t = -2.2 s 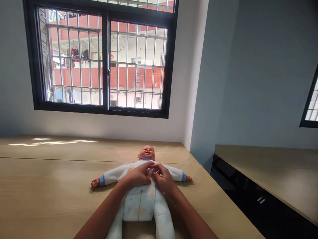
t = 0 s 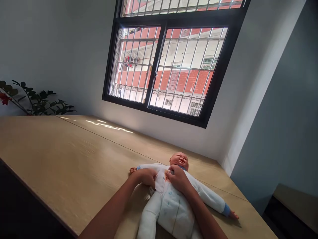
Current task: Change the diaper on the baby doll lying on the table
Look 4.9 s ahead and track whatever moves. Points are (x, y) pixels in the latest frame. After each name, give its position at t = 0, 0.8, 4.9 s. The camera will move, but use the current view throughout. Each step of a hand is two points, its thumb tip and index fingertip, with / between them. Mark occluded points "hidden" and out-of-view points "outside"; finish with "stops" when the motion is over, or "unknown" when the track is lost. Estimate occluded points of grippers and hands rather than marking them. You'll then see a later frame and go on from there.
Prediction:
white printed diaper: (173, 206) (173, 205) (188, 202)
left hand: (153, 189)/(154, 187) (145, 189)/(150, 184) (171, 178)/(165, 177)
right hand: (168, 173)/(169, 174) (169, 174)/(168, 174) (154, 206)/(162, 184)

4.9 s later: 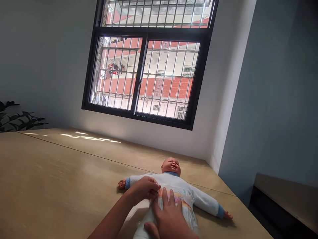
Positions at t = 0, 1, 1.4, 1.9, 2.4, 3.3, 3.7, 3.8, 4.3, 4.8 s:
white printed diaper: (181, 211) (180, 213) (174, 224) (174, 224) (174, 223) (174, 219) (174, 220) (174, 220) (174, 219) (174, 222)
left hand: (162, 188)/(156, 188) (171, 197)/(170, 198) (171, 196)/(170, 197) (167, 194)/(171, 194) (158, 220)/(168, 201) (157, 198)/(159, 195) (157, 199)/(158, 196) (157, 197)/(158, 196) (157, 195)/(159, 195) (178, 213)/(175, 187)
right hand: (145, 226)/(153, 197) (139, 233)/(150, 204) (189, 195)/(186, 199) (188, 201)/(181, 200) (197, 231)/(188, 211) (195, 213)/(192, 210) (196, 215)/(193, 212) (196, 214)/(193, 213) (195, 210)/(192, 212) (179, 210)/(179, 191)

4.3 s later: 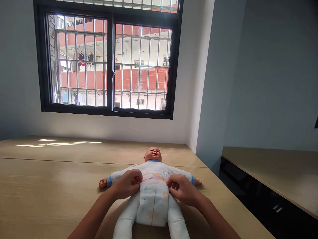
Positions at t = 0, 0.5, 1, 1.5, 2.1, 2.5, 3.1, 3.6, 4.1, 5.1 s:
white printed diaper: (154, 199) (153, 201) (155, 198) (157, 200) (160, 200) (161, 199) (161, 200) stops
left hand: (137, 183)/(139, 184) (156, 193)/(154, 173) (157, 206)/(157, 172) (158, 207)/(162, 177) (163, 205)/(165, 179) (163, 205)/(171, 181) (161, 206)/(171, 187) (154, 182)/(159, 177) (151, 177)/(148, 181) (153, 182)/(152, 177)
right hand: (171, 187)/(168, 189) (156, 191)/(158, 175) (167, 176)/(166, 178) (165, 179)/(164, 183) (170, 176)/(170, 181) (172, 175)/(173, 180) (170, 182)/(166, 185) (169, 182)/(160, 181) (171, 180)/(166, 183) (166, 183)/(162, 181)

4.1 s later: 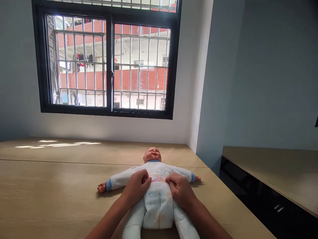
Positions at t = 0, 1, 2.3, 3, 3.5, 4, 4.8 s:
left hand: (150, 177)/(148, 182) (152, 183)/(152, 178) (152, 179)/(152, 179) (150, 177)/(146, 179) (131, 180)/(127, 184) (152, 182)/(149, 179) (152, 182)/(149, 178)
right hand: (171, 181)/(165, 183) (166, 183)/(162, 181) (165, 183)/(162, 181) (166, 183)/(163, 181) (167, 181)/(166, 183) (169, 178)/(169, 183) (181, 176)/(181, 180)

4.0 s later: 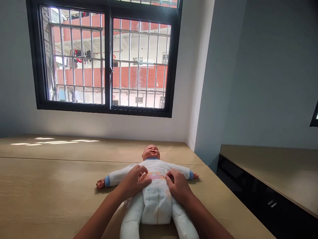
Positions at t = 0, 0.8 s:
right hand: (167, 176)/(167, 180) (179, 174)/(180, 177)

